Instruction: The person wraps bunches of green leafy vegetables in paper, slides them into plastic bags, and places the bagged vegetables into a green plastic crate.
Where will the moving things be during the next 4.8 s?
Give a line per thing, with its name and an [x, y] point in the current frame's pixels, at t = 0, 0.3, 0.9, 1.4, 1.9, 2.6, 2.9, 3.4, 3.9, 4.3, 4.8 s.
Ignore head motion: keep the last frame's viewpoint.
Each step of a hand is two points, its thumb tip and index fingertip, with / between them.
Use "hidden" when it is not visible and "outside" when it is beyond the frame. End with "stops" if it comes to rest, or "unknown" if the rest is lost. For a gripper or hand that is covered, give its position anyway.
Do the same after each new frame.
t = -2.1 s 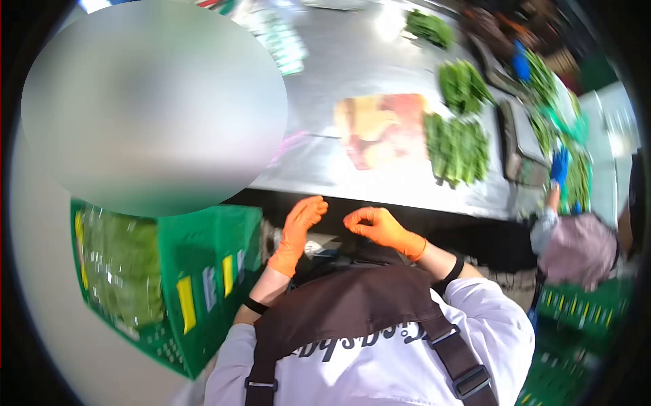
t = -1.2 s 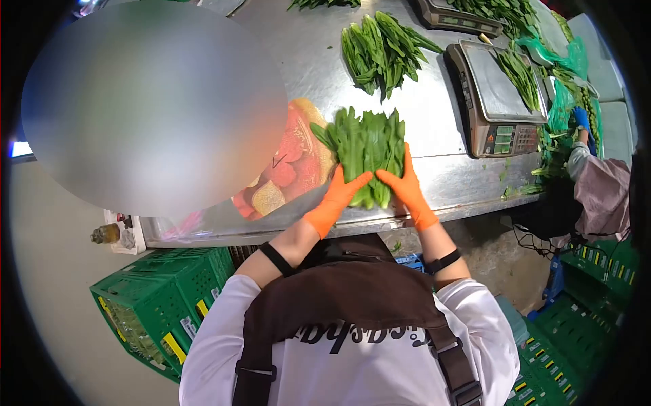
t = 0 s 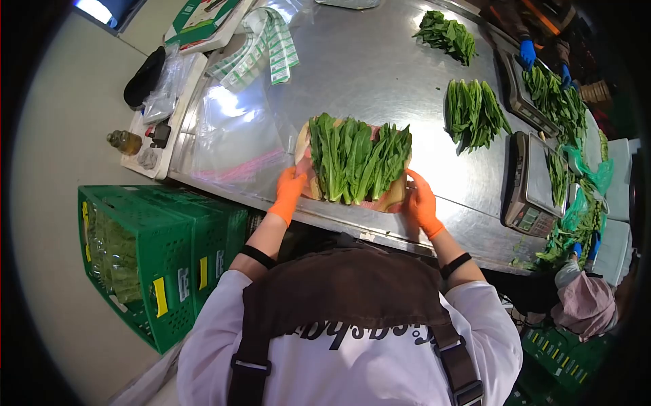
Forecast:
flexible printed wrapping sheet with tan back: [353, 167] [357, 170] [368, 195] [310, 175] [296, 186] [313, 181] [330, 182] [331, 182] [343, 167] [346, 161] [351, 159]
bunch of green leafy vegetables: [356, 159] [360, 160] [358, 190] [289, 169] [275, 179] [302, 178] [315, 180] [338, 182] [344, 184] [341, 169] [351, 164]
clear plastic bag: hidden hidden hidden [236, 133] [240, 140] [252, 139] [275, 140] [330, 159] [338, 170] [339, 168] [342, 174]
left hand: [304, 173]/[296, 168] [320, 163]/[318, 155] [284, 176]/[280, 169] [260, 158]/[258, 159] [256, 158]/[252, 159] [273, 147]/[273, 148] [292, 155]/[291, 154] [307, 175]/[326, 184] [306, 171]/[311, 186] [263, 162]/[268, 175] [309, 165]/[318, 169]
right hand: [413, 192]/[408, 175] [401, 186]/[397, 179] [373, 201]/[369, 197] [306, 173]/[305, 164] [283, 190]/[279, 179] [303, 184]/[305, 176] [318, 175]/[323, 171] [345, 204]/[345, 182] [363, 155]/[366, 167] [403, 138]/[410, 157] [348, 195]/[366, 189]

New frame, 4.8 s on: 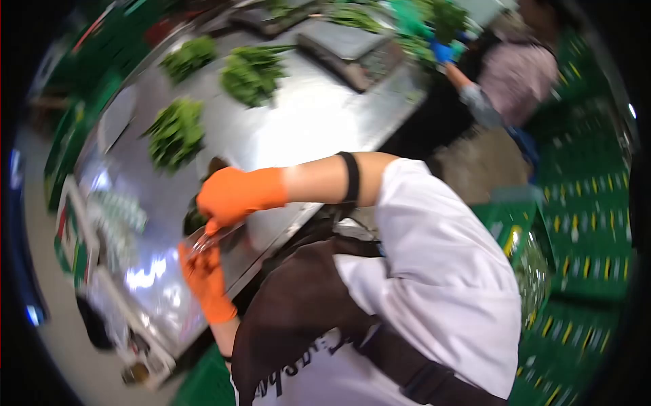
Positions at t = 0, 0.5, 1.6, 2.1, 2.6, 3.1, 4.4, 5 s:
flexible printed wrapping sheet with tan back: [216, 208] [195, 221] hidden [235, 188] stops
bunch of green leafy vegetables: [198, 215] [183, 211] [238, 231] [251, 239] [264, 217] [263, 218] [259, 225] [225, 216]
clear plastic bag: [209, 225] [188, 224] [237, 238] [267, 251] [270, 224] [273, 230] [267, 236] [218, 213]
left hand: [185, 248]/[190, 242] [155, 240]/[174, 246] [201, 278]/[202, 275] [217, 269]/[230, 281] [282, 272]/[288, 278] [279, 280]/[284, 282] [260, 281]/[256, 277] [170, 243]/[173, 239]
right hand: [213, 233]/[221, 214] [205, 205]/[210, 191] [181, 180]/[178, 177] [241, 204]/[236, 220] [308, 204]/[305, 190] [334, 216]/[335, 212] [309, 211]/[298, 214] [200, 158]/[207, 162]

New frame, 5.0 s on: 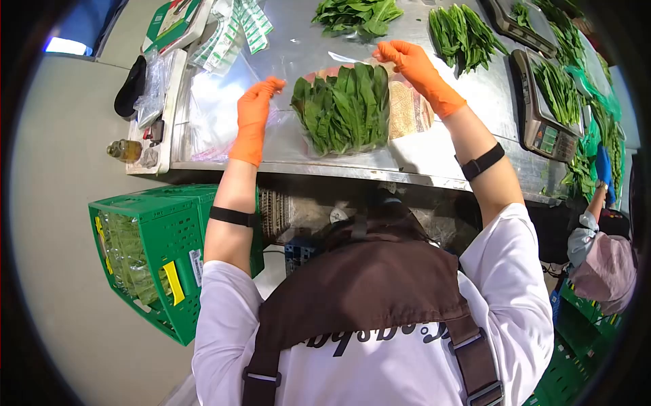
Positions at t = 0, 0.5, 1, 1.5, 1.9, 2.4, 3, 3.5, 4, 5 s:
flexible printed wrapping sheet with tan back: [376, 101] [376, 101] [376, 101] [376, 101] [376, 101] [376, 101] [376, 101] [362, 107] [376, 123] [373, 100]
bunch of green leafy vegetables: [343, 110] [364, 163] [370, 161] [354, 128] [308, 157] [133, 219] [149, 289] [130, 265] hidden hidden
clear plastic bag: [341, 101] [364, 163] [372, 163] [354, 128] [307, 155] [132, 220] [148, 289] [130, 265] hidden hidden
bunch of green leafy vegetables: [356, 14] [356, 14] [356, 14] [356, 14] [356, 14] [356, 14] [356, 14] [356, 14] [356, 14] [368, 21]
left hand: [274, 82]/[280, 82] [322, 175]/[326, 186] [353, 151]/[362, 141] [288, 102]/[322, 109] [278, 191]/[271, 158] [188, 262]/[198, 242] [224, 282]/[231, 269] [293, 186]/[294, 170] [363, 125]/[364, 103] [371, 9]/[367, 10]
right hand: [379, 46]/[379, 56] [404, 156]/[407, 168] [415, 167]/[415, 163] [392, 96]/[392, 103] [327, 119]/[302, 75] [113, 240]/[104, 218] [133, 276]/[122, 282] [340, 111]/[335, 95] [408, 151]/[409, 131] [378, 6]/[391, 10]

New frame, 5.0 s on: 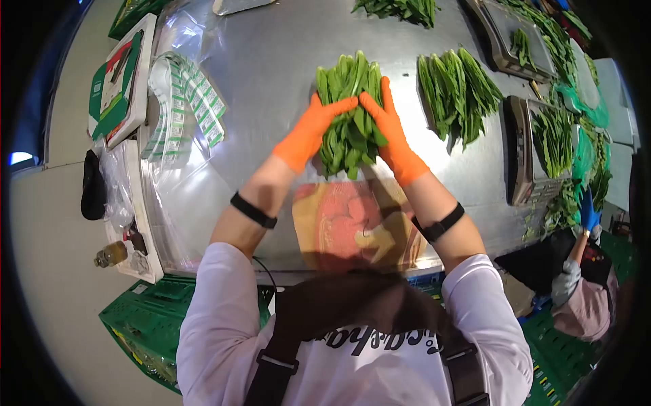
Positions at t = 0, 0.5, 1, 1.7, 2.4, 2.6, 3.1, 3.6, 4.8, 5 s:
flexible printed wrapping sheet with tan back: [356, 223] [356, 223] [368, 212] [340, 267] [240, 292] [253, 294] [256, 321] [280, 299] [351, 249] [345, 255]
bunch of green leafy vegetables: [351, 114] [366, 219] [371, 211] [309, 245] [238, 280] [251, 285] [252, 313] hidden [351, 239] [360, 244]
clear plastic bag: hidden hidden hidden hidden [191, 232] [191, 232] [204, 227] [229, 239] [329, 218] [332, 229]
left hand: [356, 102]/[346, 88] [365, 218]/[327, 197] [309, 200]/[305, 200] [350, 247]/[352, 246] [234, 236]/[232, 235] [234, 247]/[231, 246] [253, 248]/[248, 246] [255, 252]/[253, 249] [312, 248]/[333, 246] [317, 240]/[325, 249]
right hand: [366, 98]/[378, 84] [379, 221]/[395, 187] [418, 177]/[425, 175] [360, 273]/[334, 246] [285, 291]/[244, 272] [299, 297]/[260, 279] [295, 320]/[255, 306] [310, 296]/[278, 277] [392, 230]/[396, 219] [383, 219]/[384, 226]

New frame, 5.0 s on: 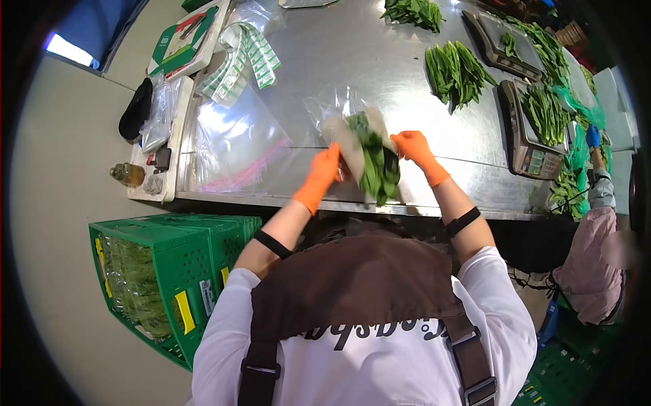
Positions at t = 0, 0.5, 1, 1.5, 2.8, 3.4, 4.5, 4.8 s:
flexible printed wrapping sheet with tan back: [360, 150] [373, 138] [378, 126] [370, 128] [397, 138] [384, 142] stops
bunch of green leafy vegetables: [373, 160] [370, 137] [370, 120] [362, 115] [362, 157] [356, 158] [348, 159] [343, 159]
clear plastic bag: [351, 137] [366, 140] [367, 135] [366, 141] [365, 166] [360, 166] [349, 165] [343, 165]
single green leafy stalk: hidden hidden hidden hidden [451, 103] [477, 91] hidden hidden
left hand: [337, 144]/[342, 163] [298, 133]/[299, 165] [333, 125]/[338, 154] [335, 126]/[344, 156] [338, 213]/[343, 223] [362, 214]/[347, 200] [364, 203]/[364, 198] [354, 202]/[353, 194]
right hand: [393, 134]/[395, 146] [429, 107]/[438, 125] [371, 143]/[384, 140] [403, 123]/[397, 118] [418, 106]/[415, 92] [481, 118]/[483, 109] [365, 183]/[366, 180] [355, 198]/[354, 187]

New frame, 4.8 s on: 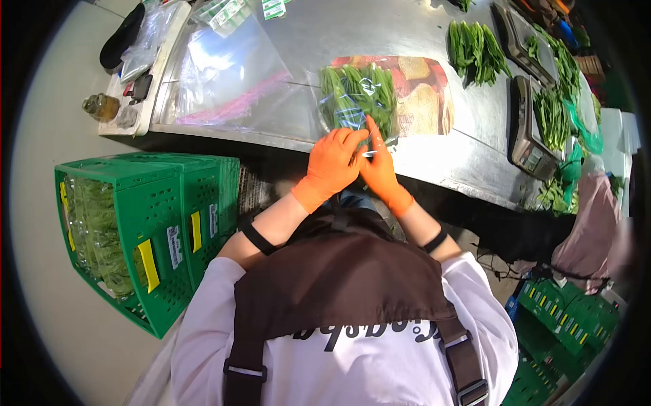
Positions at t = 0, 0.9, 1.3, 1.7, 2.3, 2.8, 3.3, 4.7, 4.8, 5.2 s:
bunch of green leafy vegetables: [358, 99] [360, 111] [351, 129] [346, 131] [343, 137] [344, 135] [351, 98] [368, 146] [374, 145] [415, 200]
clear plastic bag: [356, 107] [360, 119] [352, 146] [346, 147] [344, 150] [345, 152] [351, 101] [370, 145] [377, 145] [420, 205]
left hand: [363, 149]/[365, 139] [344, 157]/[344, 168] [321, 175]/[320, 184] [316, 186]/[318, 191] [309, 192]/[312, 193] [303, 187]/[302, 174] [269, 84]/[270, 81] [362, 147]/[373, 137] [365, 139]/[374, 130] [410, 172]/[419, 159]
right hand: [360, 146]/[360, 134] [407, 150]/[417, 144] [405, 191]/[406, 195] [417, 188]/[418, 186] [327, 221]/[330, 215] [415, 197]/[413, 185] [426, 85]/[422, 85] [391, 179]/[391, 145] [396, 173]/[399, 141] [437, 251]/[452, 234]

